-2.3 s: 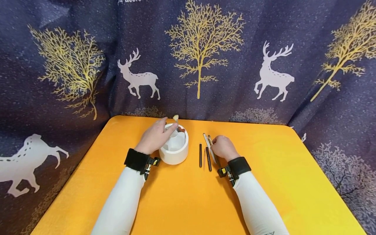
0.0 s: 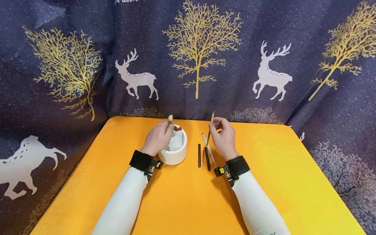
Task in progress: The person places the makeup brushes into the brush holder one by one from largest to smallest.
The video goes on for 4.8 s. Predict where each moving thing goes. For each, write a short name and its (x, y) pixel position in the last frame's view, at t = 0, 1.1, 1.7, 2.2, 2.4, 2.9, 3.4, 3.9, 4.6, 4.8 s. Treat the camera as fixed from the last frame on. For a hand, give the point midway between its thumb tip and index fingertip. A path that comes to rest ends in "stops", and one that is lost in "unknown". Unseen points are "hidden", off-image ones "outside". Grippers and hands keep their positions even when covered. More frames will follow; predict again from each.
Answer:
gold-handled makeup brush: (210, 131) (200, 126) (193, 129) (190, 132) (189, 133) (177, 133) stops
right hand: (211, 122) (204, 122) (197, 126) (194, 128) (191, 129) (195, 123) (200, 123) (204, 124) (207, 133) (207, 136)

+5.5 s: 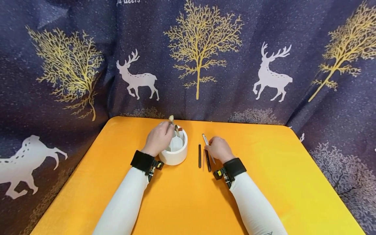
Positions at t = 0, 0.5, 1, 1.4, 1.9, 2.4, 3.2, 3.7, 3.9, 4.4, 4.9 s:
slim white makeup brush: (209, 147) (209, 147) (209, 147) (209, 147) (210, 147) (210, 147) (211, 139) (211, 130) (211, 127) (208, 125) (204, 124)
right hand: (207, 146) (207, 149) (208, 149) (208, 150) (208, 150) (210, 149) (210, 136) (211, 129) (212, 126) (209, 123) (204, 124)

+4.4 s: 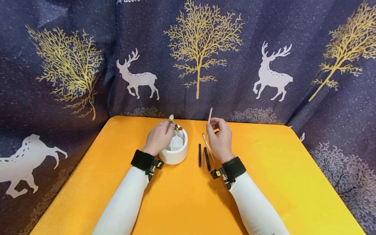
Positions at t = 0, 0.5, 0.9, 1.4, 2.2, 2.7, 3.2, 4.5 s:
slim white makeup brush: (208, 124) (204, 124) (201, 125) (199, 125) (192, 130) (188, 132) (187, 137) (187, 137)
right hand: (209, 122) (204, 123) (202, 124) (200, 125) (194, 129) (189, 130) (194, 126) (208, 130)

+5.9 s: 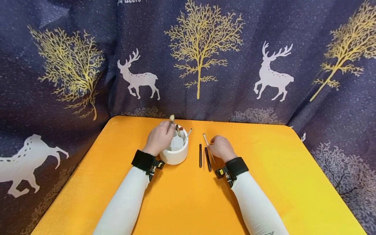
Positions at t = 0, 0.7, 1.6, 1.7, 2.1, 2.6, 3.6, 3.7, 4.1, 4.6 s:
white makeup brush with dark tip: (209, 148) (209, 147) (210, 147) (210, 146) (210, 145) (211, 139) (209, 125) (208, 125) (205, 124) (201, 124)
right hand: (209, 144) (208, 148) (209, 149) (208, 150) (209, 147) (211, 142) (208, 128) (208, 128) (205, 126) (199, 126)

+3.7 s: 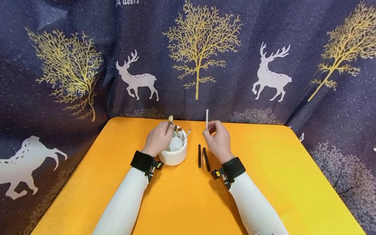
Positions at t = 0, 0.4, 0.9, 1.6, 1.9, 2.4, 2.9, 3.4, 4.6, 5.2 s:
white makeup brush with dark tip: (207, 125) (204, 124) (199, 125) (192, 129) (191, 129) (182, 131) stops
right hand: (207, 128) (204, 127) (198, 127) (192, 130) (189, 132) (188, 132) (193, 128) (198, 127) (202, 130) (203, 134)

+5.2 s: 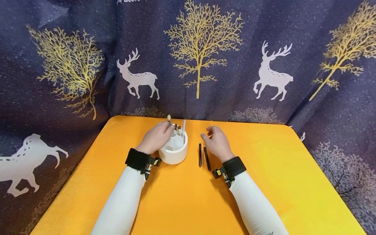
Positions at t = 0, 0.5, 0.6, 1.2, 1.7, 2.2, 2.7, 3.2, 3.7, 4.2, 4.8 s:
black makeup brush: (207, 159) (207, 159) (207, 159) (207, 159) (207, 159) (208, 159) (208, 159) (210, 159) (209, 158) (208, 151) (205, 140)
right hand: (204, 133) (204, 136) (204, 136) (203, 141) (204, 150) (207, 154) (207, 154) (207, 154) (207, 153) (207, 146) (206, 134)

